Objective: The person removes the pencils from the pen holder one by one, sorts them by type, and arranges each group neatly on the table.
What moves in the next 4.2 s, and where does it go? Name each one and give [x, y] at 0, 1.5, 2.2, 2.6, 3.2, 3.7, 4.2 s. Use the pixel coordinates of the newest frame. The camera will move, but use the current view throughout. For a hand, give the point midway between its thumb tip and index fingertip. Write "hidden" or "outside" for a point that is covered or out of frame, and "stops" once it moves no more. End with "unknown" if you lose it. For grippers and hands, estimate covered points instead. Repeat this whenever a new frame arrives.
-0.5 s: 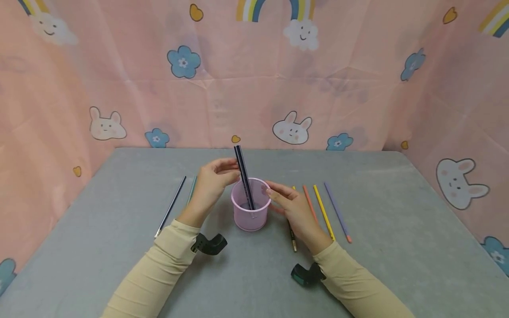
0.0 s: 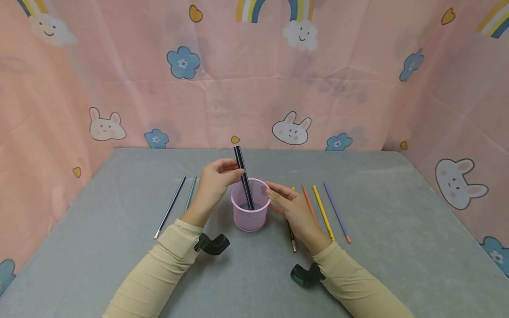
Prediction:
dark striped pencil: [243, 178] [233, 172] [220, 159] [205, 157] [196, 170] [183, 178] [166, 186]
left hand: [249, 166] [237, 156] [225, 145] [213, 140] [205, 152] [198, 158] [189, 165]

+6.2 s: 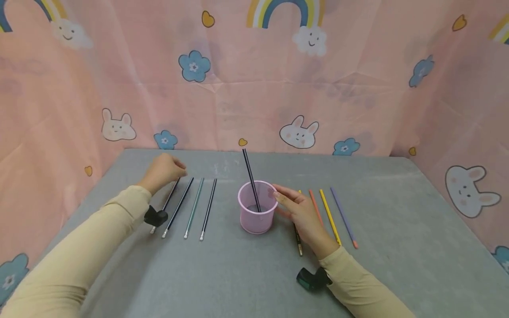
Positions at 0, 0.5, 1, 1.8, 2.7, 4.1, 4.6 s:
dark striped pencil: [252, 180] [252, 180] [252, 180] [252, 182] [247, 168] [184, 166] [162, 171]
left hand: [195, 173] [241, 166] [255, 167] [259, 171] [252, 154] [192, 149] [176, 153]

